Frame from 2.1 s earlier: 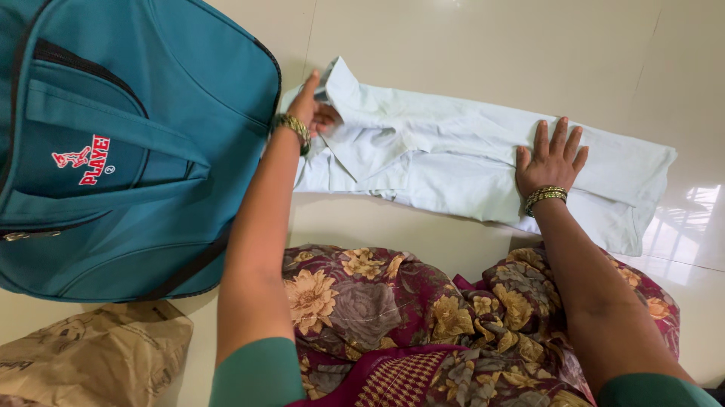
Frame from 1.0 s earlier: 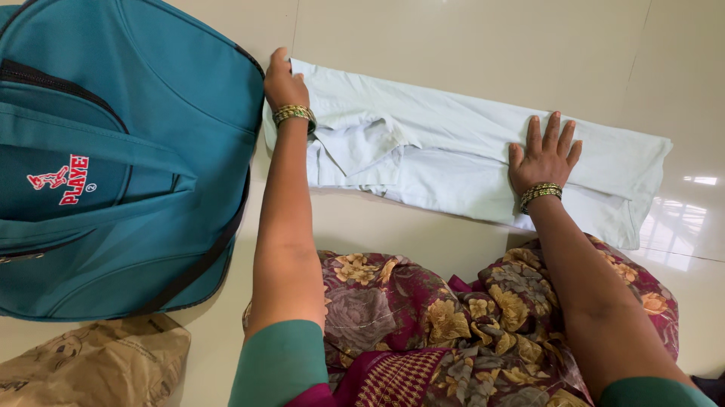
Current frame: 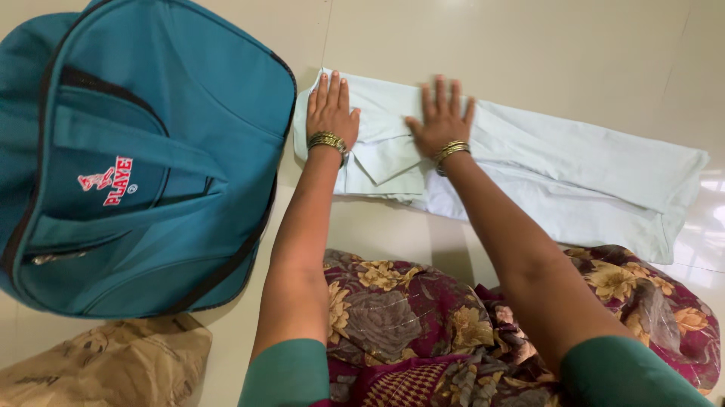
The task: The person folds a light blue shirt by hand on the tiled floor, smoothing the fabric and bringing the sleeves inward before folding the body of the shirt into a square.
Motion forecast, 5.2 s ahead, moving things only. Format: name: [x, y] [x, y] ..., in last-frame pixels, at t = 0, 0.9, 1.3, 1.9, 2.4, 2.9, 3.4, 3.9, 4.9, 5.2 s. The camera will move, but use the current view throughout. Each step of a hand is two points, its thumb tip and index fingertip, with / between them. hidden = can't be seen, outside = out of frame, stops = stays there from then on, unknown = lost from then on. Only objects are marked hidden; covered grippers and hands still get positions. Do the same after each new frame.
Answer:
light blue shirt: [498, 170] [472, 173] [471, 174] [462, 177] [473, 176] [472, 172] [476, 173] [476, 173] [470, 171] [466, 173]
left hand: [360, 108]/[344, 77] [333, 156]/[338, 142] [334, 168]/[349, 150] [339, 168]/[334, 162] [351, 200]/[353, 179] [351, 191]/[360, 148] [355, 147]/[341, 151] [346, 157]/[334, 152] [331, 151]/[339, 141] [362, 138]/[367, 123]
right hand: [406, 118]/[424, 84] [364, 180]/[361, 175] [363, 169]/[360, 166] [388, 167]/[390, 155] [411, 174]/[402, 169] [414, 148]/[408, 145] [410, 140]/[424, 105] [414, 151]/[406, 134] [410, 158]/[398, 132] [390, 157]/[385, 126]

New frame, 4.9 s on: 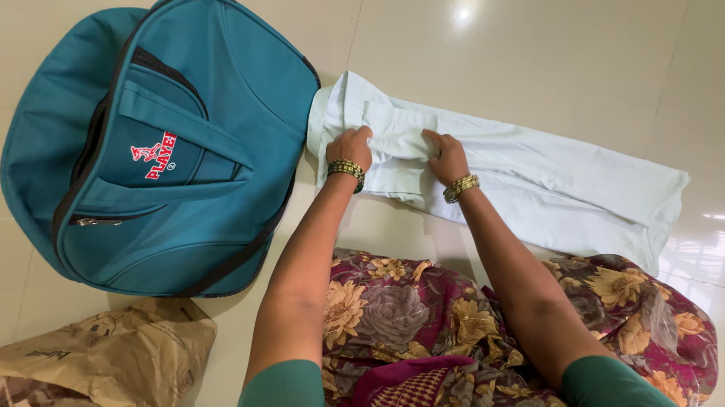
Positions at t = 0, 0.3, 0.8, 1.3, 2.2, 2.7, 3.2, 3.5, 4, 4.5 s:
light blue shirt: [493, 172] [491, 172] [494, 172] [500, 179] [500, 187] [500, 185] [493, 184] [498, 187] [503, 187] [498, 181]
left hand: [360, 145]/[369, 137] [393, 134]/[397, 121] [395, 147]/[385, 119] [381, 145]/[383, 117] [394, 153]/[380, 122] [434, 163]/[423, 133] [397, 160]/[391, 139] [391, 155]/[388, 120] [387, 139]/[356, 108] [383, 125]/[379, 111]
right hand: [434, 158]/[424, 132] [417, 154]/[416, 124] [412, 158]/[429, 131] [376, 150]/[386, 124] [408, 159]/[414, 134] [454, 183]/[461, 158] [534, 206]/[557, 180] [538, 206]/[562, 181] [541, 203]/[563, 181] [481, 157]/[484, 142]

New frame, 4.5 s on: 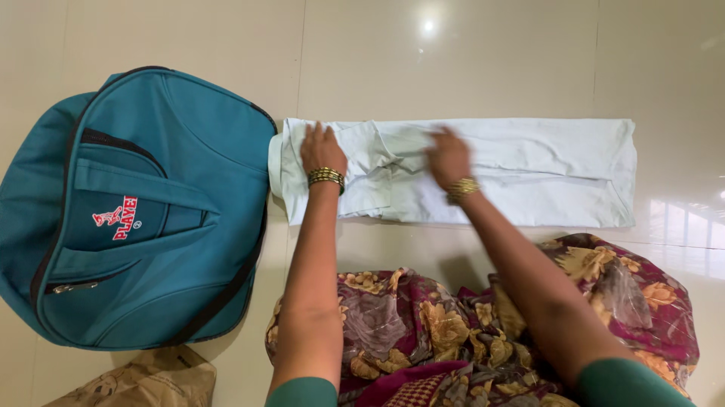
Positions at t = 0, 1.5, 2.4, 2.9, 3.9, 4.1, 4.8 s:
light blue shirt: [453, 170] [447, 175] [454, 175] [467, 170] [427, 170] stops
left hand: [331, 138]/[325, 126] [482, 168]/[472, 140] [484, 183]/[478, 154] [458, 230]/[454, 204] [420, 176]/[417, 175] [433, 194]/[414, 181] [443, 170]/[433, 155]
right hand: [428, 150]/[429, 135] [542, 159]/[566, 138] [624, 159]/[652, 150] [608, 167]/[614, 167] [501, 170]/[499, 152] [538, 191]/[551, 176] [469, 191]/[469, 167]

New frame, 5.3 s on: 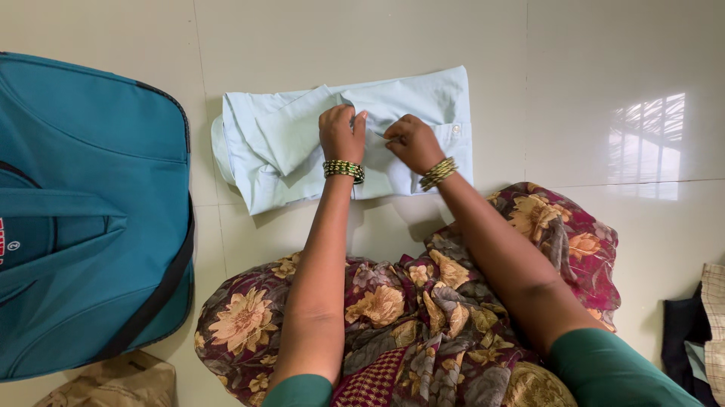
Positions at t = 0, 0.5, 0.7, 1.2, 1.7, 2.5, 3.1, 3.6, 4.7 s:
light blue shirt: [349, 138] [350, 135] [347, 139] [345, 145] [359, 138] [366, 141] [376, 152] [373, 149] [359, 130]
left hand: [365, 113]/[355, 114] [338, 131]/[333, 121] [381, 118]/[383, 107] [380, 129]/[365, 100] [407, 163]/[400, 133] [418, 195]/[407, 162] [400, 195]/[398, 175] [390, 196]/[396, 177] [401, 165]/[385, 142]
right hand: [390, 145]/[388, 137] [387, 152]/[372, 130] [427, 113]/[417, 95] [430, 116]/[449, 87] [405, 175]/[401, 147] [454, 196]/[453, 162] [455, 200]/[466, 178] [498, 171]/[498, 167] [458, 146]/[484, 128]

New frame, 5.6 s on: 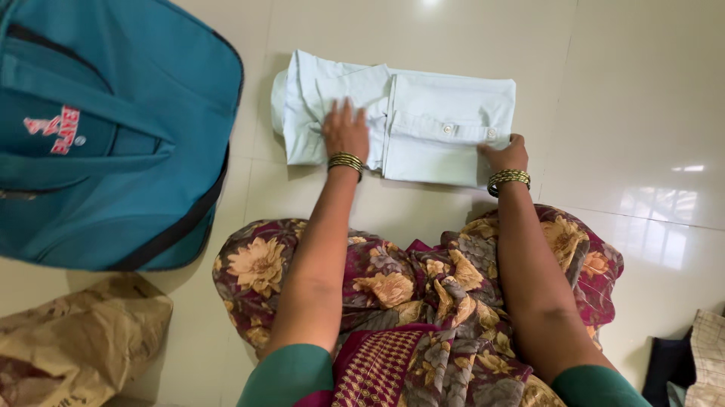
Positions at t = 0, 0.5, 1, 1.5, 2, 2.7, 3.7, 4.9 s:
light blue shirt: [394, 122] [466, 134] [416, 130] [438, 129] [434, 132] [439, 142] [437, 147] [445, 144]
left hand: [370, 120]/[357, 101] [352, 125]/[347, 116] [357, 127]/[351, 130] [376, 184]/[372, 180] [376, 162]/[365, 160] [387, 169]/[379, 163] [426, 190]/[424, 176] [413, 120]/[398, 93]
right hand: [483, 147]/[505, 140] [558, 117]/[575, 109] [389, 191]/[394, 163] [483, 161]/[500, 141] [455, 178]/[472, 180] [483, 163]/[489, 158] [439, 181]/[448, 157] [487, 119]/[514, 99]

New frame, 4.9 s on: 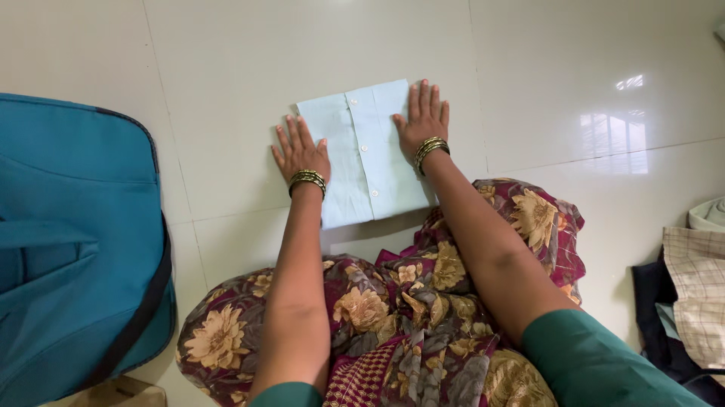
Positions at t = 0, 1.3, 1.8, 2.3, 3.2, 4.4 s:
light blue shirt: [365, 153] [364, 154] [362, 148] [358, 161] [358, 165] [285, 214]
teal duffel bag: [74, 243] [74, 243] [74, 243] [74, 243] [74, 243] [85, 263]
left hand: [323, 140]/[297, 117] [346, 174]/[323, 151] [364, 187]/[350, 158] [331, 168]/[315, 145] [320, 164]/[290, 146] [113, 339]/[88, 335]
right hand: [396, 113]/[416, 84] [395, 156]/[404, 129] [369, 183]/[369, 154] [386, 153]/[393, 126] [397, 134]/[417, 112] [323, 223]/[311, 183]

